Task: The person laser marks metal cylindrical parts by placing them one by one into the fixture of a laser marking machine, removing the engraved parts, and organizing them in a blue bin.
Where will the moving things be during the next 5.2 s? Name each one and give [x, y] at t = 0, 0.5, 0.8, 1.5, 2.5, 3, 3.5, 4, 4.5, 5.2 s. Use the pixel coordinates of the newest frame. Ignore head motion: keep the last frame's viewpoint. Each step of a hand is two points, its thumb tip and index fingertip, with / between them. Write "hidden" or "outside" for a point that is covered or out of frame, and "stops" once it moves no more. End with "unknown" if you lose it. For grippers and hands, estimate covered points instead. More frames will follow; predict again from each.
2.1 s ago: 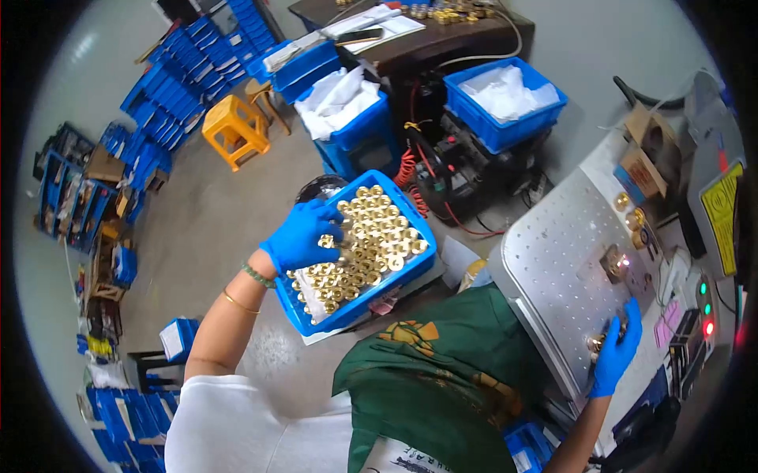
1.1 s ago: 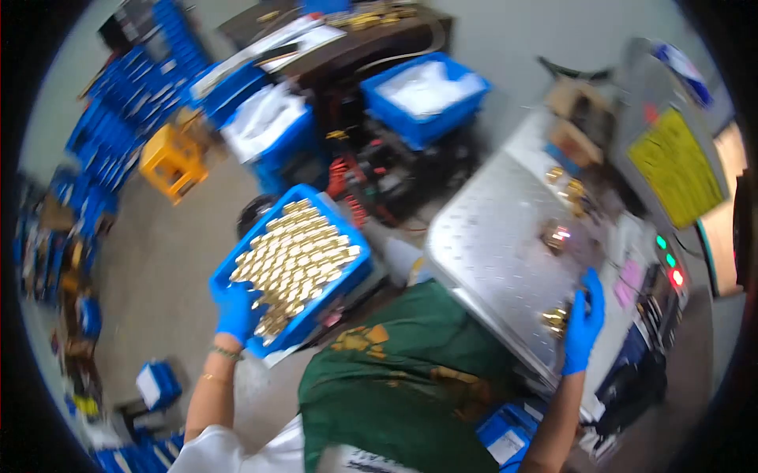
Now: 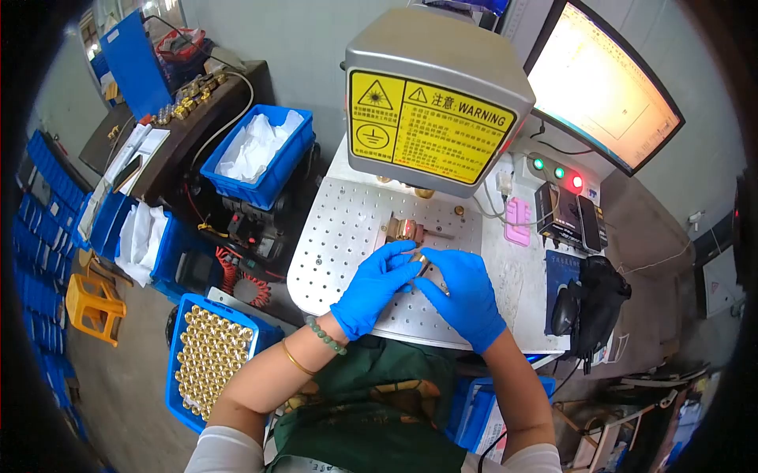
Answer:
brass cylindrical part: [406, 229] [384, 225] [373, 258] [396, 286] stops
brass cylindrical part: [419, 263] [418, 226] [409, 229] stops
brass cylindrical part: hidden hidden hidden hidden [467, 263] [410, 279] [400, 273] [393, 257] [428, 229] [425, 227]
left hand: [412, 257]/[414, 241] [387, 239]/[380, 217] [376, 270]/[373, 255] [402, 297]/[402, 279] [399, 297]/[400, 271] [395, 273]/[421, 268] [401, 279]/[401, 258] [390, 260]/[395, 248] [384, 239]/[374, 209] [411, 248]/[409, 208]
right hand: [423, 283]/[428, 254] [424, 238]/[428, 220] [415, 238]/[419, 220] [419, 239]/[423, 216] [450, 295]/[454, 292] [428, 291]/[421, 272] [412, 296]/[416, 261] [404, 277]/[403, 244] [433, 241]/[435, 221] [433, 240]/[436, 219]

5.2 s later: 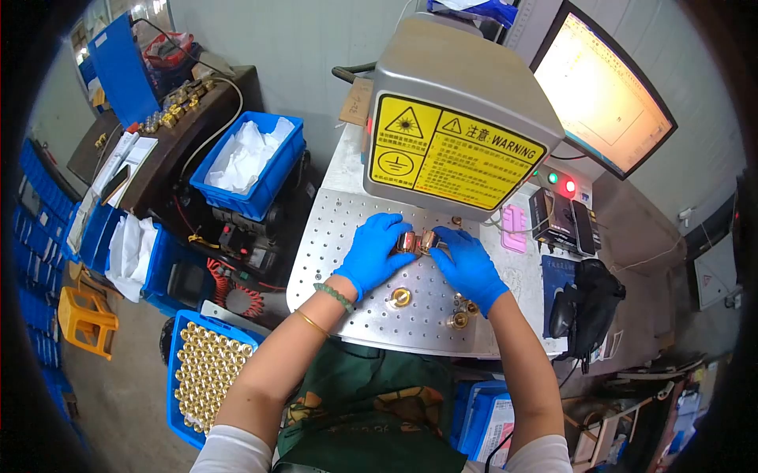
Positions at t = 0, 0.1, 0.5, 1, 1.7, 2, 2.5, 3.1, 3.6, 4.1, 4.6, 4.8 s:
brass cylindrical part: [406, 242] [397, 238] [370, 292] [382, 296] stops
brass cylindrical part: [428, 241] [423, 240] [405, 242] [409, 242] [409, 242] [409, 242] [409, 242] [409, 242] [410, 243] [356, 273] [365, 310] [366, 315]
brass cylindrical part: hidden hidden hidden [467, 270] [413, 267] [424, 249] [428, 244] [427, 243] [427, 242] [405, 242] stops
left hand: [412, 261]/[409, 221] [405, 257]/[399, 224] [380, 302]/[375, 280] [387, 309]/[385, 277] [404, 265]/[412, 258] [390, 255]/[395, 245] [392, 258]/[388, 220] [400, 264]/[400, 223] [409, 262]/[409, 219] [362, 285]/[358, 266] [365, 308]/[382, 297] [374, 304]/[382, 298]
right hand: [434, 252]/[436, 230] [430, 251]/[432, 229] [418, 250]/[420, 233] [463, 279]/[468, 276] [418, 286]/[420, 258] [425, 265]/[424, 245] [433, 255]/[437, 236] [431, 256]/[435, 235] [432, 253]/[436, 235] [411, 253]/[415, 231] [443, 284]/[447, 257] [441, 286]/[445, 261]

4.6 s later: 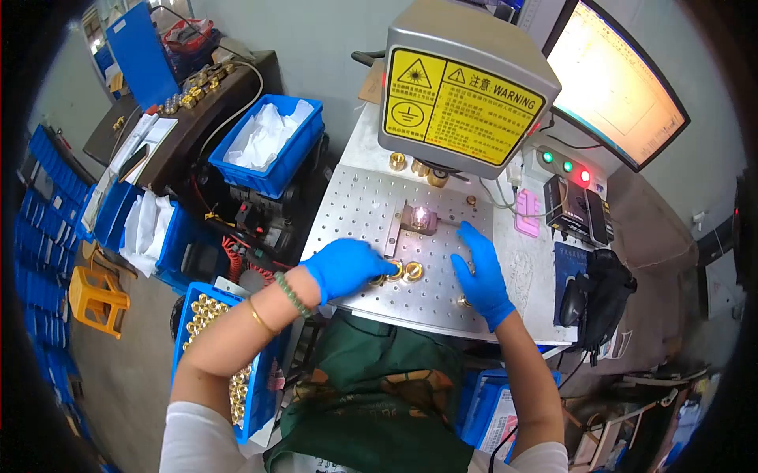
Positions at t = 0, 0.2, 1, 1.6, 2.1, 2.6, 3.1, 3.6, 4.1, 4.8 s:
brass cylindrical part: [413, 271] [413, 271] [285, 307] [179, 386] hidden hidden hidden hidden hidden hidden
brass cylindrical part: [396, 271] [395, 273] [284, 333] [193, 399] hidden hidden hidden hidden hidden hidden
brass cylindrical part: [377, 278] [377, 284] [272, 355] hidden hidden hidden hidden hidden hidden hidden
brass cylindrical part: [419, 216] [419, 216] [419, 216] [419, 216] [419, 216] [419, 216] [408, 208] [397, 199] [400, 254] [412, 268]
brass cylindrical part: hidden hidden hidden hidden hidden [459, 286] [438, 227] [433, 212] [421, 216] [421, 216]
left hand: [376, 280]/[394, 270] [385, 277]/[394, 271] [278, 348]/[281, 333] [197, 399]/[189, 394] [210, 316]/[205, 301] [446, 277]/[457, 273] [439, 231]/[433, 216] [403, 215]/[396, 194] [407, 264]/[404, 248] [419, 284]/[419, 253]
right hand: [455, 259]/[460, 233] [454, 262]/[458, 237] [454, 261]/[461, 235] [460, 260]/[460, 236] [482, 278]/[483, 267] [472, 292]/[469, 280] [441, 247]/[448, 221] [438, 225]/[443, 205] [440, 229]/[446, 204] [462, 273]/[456, 258]

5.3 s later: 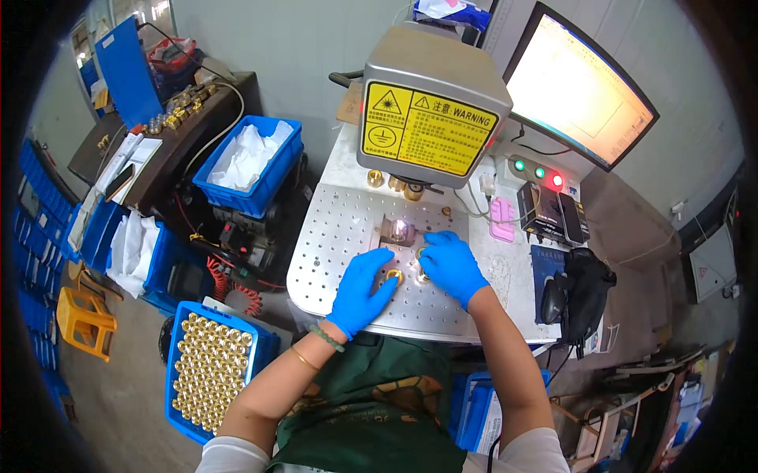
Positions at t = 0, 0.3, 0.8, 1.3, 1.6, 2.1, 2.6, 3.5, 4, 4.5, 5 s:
brass cylindrical part: [399, 228] [399, 228] [399, 228] [399, 228] [399, 228] [375, 226] [376, 278] stops
brass cylindrical part: [423, 254] [403, 254] [404, 240] [419, 230] [421, 228] [406, 225] [399, 229] stops
brass cylindrical part: [424, 276] [427, 274] [427, 274] [427, 274] [427, 274] [427, 274] [427, 274] [402, 259] [414, 236] [421, 230] [418, 231]
left hand: [398, 284]/[393, 256] [407, 267]/[402, 242] [392, 240]/[404, 239] [387, 244]/[375, 211] [397, 247]/[394, 203] [383, 239]/[378, 220] [379, 291]/[382, 263] [399, 256]/[400, 240] [390, 241]/[381, 220] [392, 250]/[385, 203] [394, 251]/[394, 206]
right hand: [424, 259]/[424, 257] [413, 254]/[406, 248] [406, 252]/[409, 228] [426, 239]/[429, 222] [426, 239]/[429, 222] [412, 233]/[414, 219] [425, 253]/[423, 242] [412, 271]/[412, 240] [421, 253]/[424, 228] [428, 240]/[431, 224] [425, 241]/[428, 222]

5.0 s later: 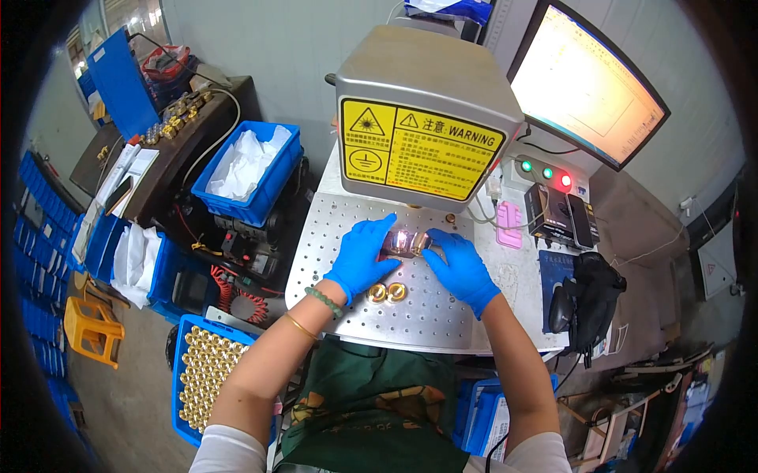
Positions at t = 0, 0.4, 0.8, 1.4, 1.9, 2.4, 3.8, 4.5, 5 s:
brass cylindrical part: [397, 291] [397, 291] [397, 291] [397, 291] [399, 293] [176, 378] hidden hidden hidden
brass cylindrical part: [377, 292] [377, 292] [377, 292] [379, 295] [386, 309] [181, 396] hidden hidden hidden
brass cylindrical part: [400, 241] [402, 241] [360, 253] [362, 305] [374, 320] hidden hidden hidden hidden
brass cylindrical part: [420, 242] [421, 241] [403, 239] [399, 240] [399, 240] [399, 240] [399, 240] [209, 348] [184, 416]
left hand: [396, 264]/[394, 217] [405, 262]/[402, 217] [368, 265]/[365, 248] [366, 300]/[377, 289] [374, 315]/[381, 306] [198, 403]/[190, 392] [377, 275]/[374, 235] [217, 355]/[210, 342] [196, 431]/[183, 414]
right hand: [427, 254]/[430, 234] [426, 252]/[429, 234] [409, 249]/[411, 231] [428, 289]/[430, 266] [429, 289]/[429, 271] [432, 286]/[429, 268] [429, 290]/[429, 273] stops

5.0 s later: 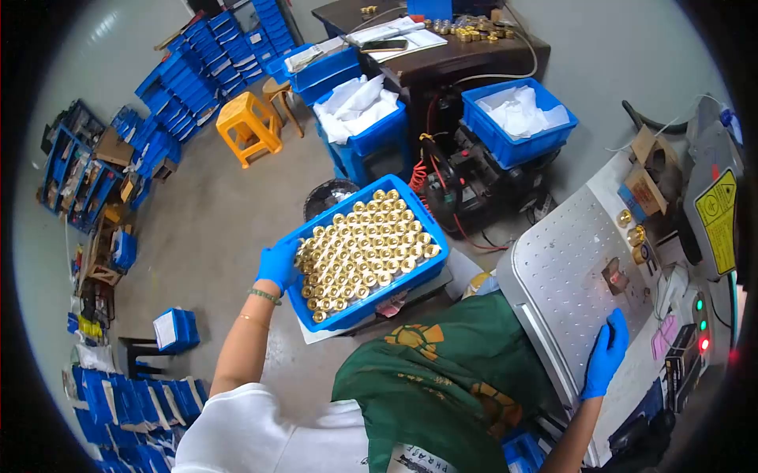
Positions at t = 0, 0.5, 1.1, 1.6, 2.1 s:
black bag with strap: [642, 442] [642, 442] [644, 452] [652, 463] hidden
left hand: [299, 266]/[303, 243] [303, 255]/[308, 246] [401, 235]/[414, 213] [529, 311]/[556, 297] unknown
right hand: [607, 329]/[611, 318] [614, 344]/[624, 330] [642, 440]/[638, 447] unknown

